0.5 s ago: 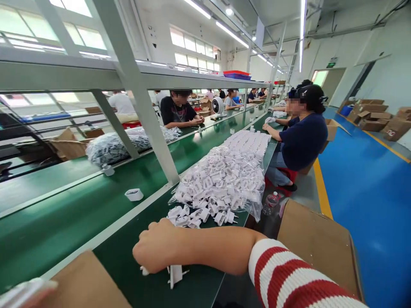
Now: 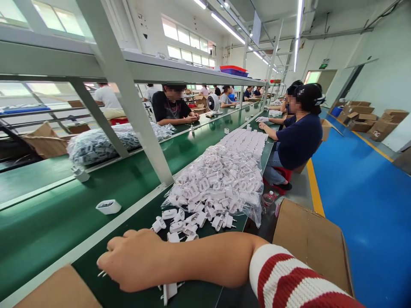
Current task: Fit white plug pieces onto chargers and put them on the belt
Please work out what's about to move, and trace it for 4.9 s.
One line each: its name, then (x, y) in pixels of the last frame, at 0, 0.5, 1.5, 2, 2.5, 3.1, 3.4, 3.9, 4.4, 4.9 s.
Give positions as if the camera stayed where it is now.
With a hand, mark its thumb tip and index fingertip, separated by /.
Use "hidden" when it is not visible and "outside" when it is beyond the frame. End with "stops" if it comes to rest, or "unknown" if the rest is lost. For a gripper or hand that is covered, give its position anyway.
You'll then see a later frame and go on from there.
white charger body: (108, 206) (108, 206) (108, 206) (108, 206) (21, 256) outside (141, 287) (136, 291) (125, 298) outside
white two-pin plug piece: (104, 272) outside outside outside outside outside outside outside outside outside
right hand: (119, 273)/(111, 274) outside/(87, 304) outside outside outside outside outside outside outside outside

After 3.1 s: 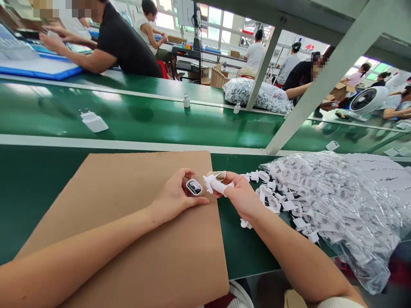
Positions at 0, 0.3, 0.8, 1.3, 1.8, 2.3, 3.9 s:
white charger body: (194, 187) (211, 197) (212, 197) (211, 195) (206, 192) (209, 183) (143, 120)
white two-pin plug piece: (209, 182) (197, 182) (185, 188) (184, 189) (185, 192) (197, 187) (140, 112)
left hand: (207, 199)/(195, 175) (202, 198)/(201, 192) (203, 197)/(203, 195) (203, 197)/(200, 198) (205, 199)/(201, 195) (210, 195)/(207, 186) unknown
right hand: (207, 186)/(206, 179) (213, 189)/(205, 181) (207, 191)/(202, 192) (209, 192)/(203, 193) (212, 194)/(208, 196) (211, 189)/(211, 165) (214, 205)/(198, 200)

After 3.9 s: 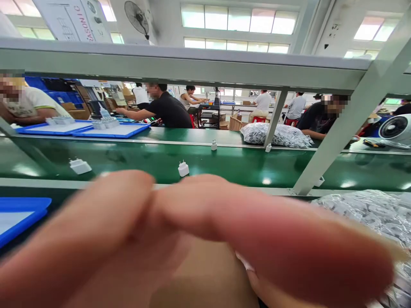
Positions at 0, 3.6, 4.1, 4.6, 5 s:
white charger body: hidden (261, 181) (261, 181) (261, 181) (252, 186)
white two-pin plug piece: hidden hidden (271, 226) (263, 220) (268, 215)
right hand: (247, 261)/(229, 253) (250, 266)/(233, 262) (283, 243)/(271, 235) (266, 224)/(259, 215) (263, 213)/(260, 209)

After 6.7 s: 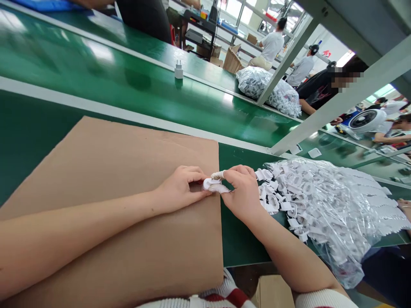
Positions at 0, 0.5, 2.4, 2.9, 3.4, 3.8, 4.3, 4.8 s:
white charger body: (207, 185) (216, 148) (129, 83) stops
white two-pin plug piece: (211, 182) (215, 143) (123, 69) (123, 69) (123, 69) (123, 69) hidden hidden
left hand: (213, 191)/(211, 189) (210, 153)/(206, 147) unknown
right hand: (222, 184)/(220, 186) (214, 194)/(218, 172) unknown

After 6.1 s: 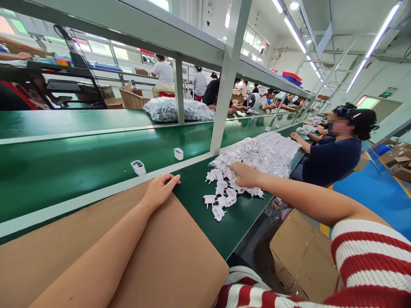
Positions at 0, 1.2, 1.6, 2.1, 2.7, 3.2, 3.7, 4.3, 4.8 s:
white charger body: (138, 168) (100, 174) (174, 207) (168, 213) stops
white two-pin plug piece: hidden (188, 179) (181, 196) (172, 209) stops
left hand: (180, 175)/(179, 183) (114, 171)/(102, 170) (181, 206)/(180, 199) (177, 212)/(174, 212) stops
right hand: (237, 180)/(231, 172) (187, 179)/(183, 177) (183, 196)/(176, 190) (183, 204)/(171, 207) (183, 204)/(182, 207) (184, 205)/(180, 210) (182, 206)/(175, 210) stops

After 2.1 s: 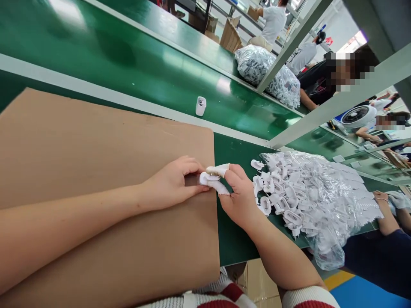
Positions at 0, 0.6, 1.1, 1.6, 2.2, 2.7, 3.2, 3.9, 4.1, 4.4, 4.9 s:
white charger body: (204, 180) (205, 185) (207, 189) (206, 184) (206, 181) (206, 180) (163, 142) (132, 141) stops
white charger body: (200, 106) (200, 106) (200, 106) (200, 106) (200, 106) (200, 106) (200, 106) (83, 40) (127, 58) (194, 182) (201, 181)
white two-pin plug piece: (209, 177) (209, 176) (210, 178) (209, 178) (209, 176) (210, 176) (203, 184) (195, 194) (213, 173) (224, 168) (209, 176)
left hand: (212, 186)/(208, 181) (213, 186)/(205, 180) (214, 188)/(205, 183) (212, 188)/(205, 184) (214, 187)/(204, 184) (214, 186)/(205, 181) (175, 152)/(169, 144) (113, 53)/(87, 39) (151, 84)/(122, 55) (214, 196)/(194, 178) (205, 190)/(200, 180)
right hand: (220, 181)/(209, 176) (221, 181)/(218, 185) (220, 183)/(215, 186) (219, 183)/(211, 182) (220, 180)/(210, 179) (219, 180)/(212, 179) (209, 187)/(202, 180) (209, 198)/(196, 195) (214, 177)/(211, 169) (226, 169)/(222, 161) (219, 180)/(211, 172)

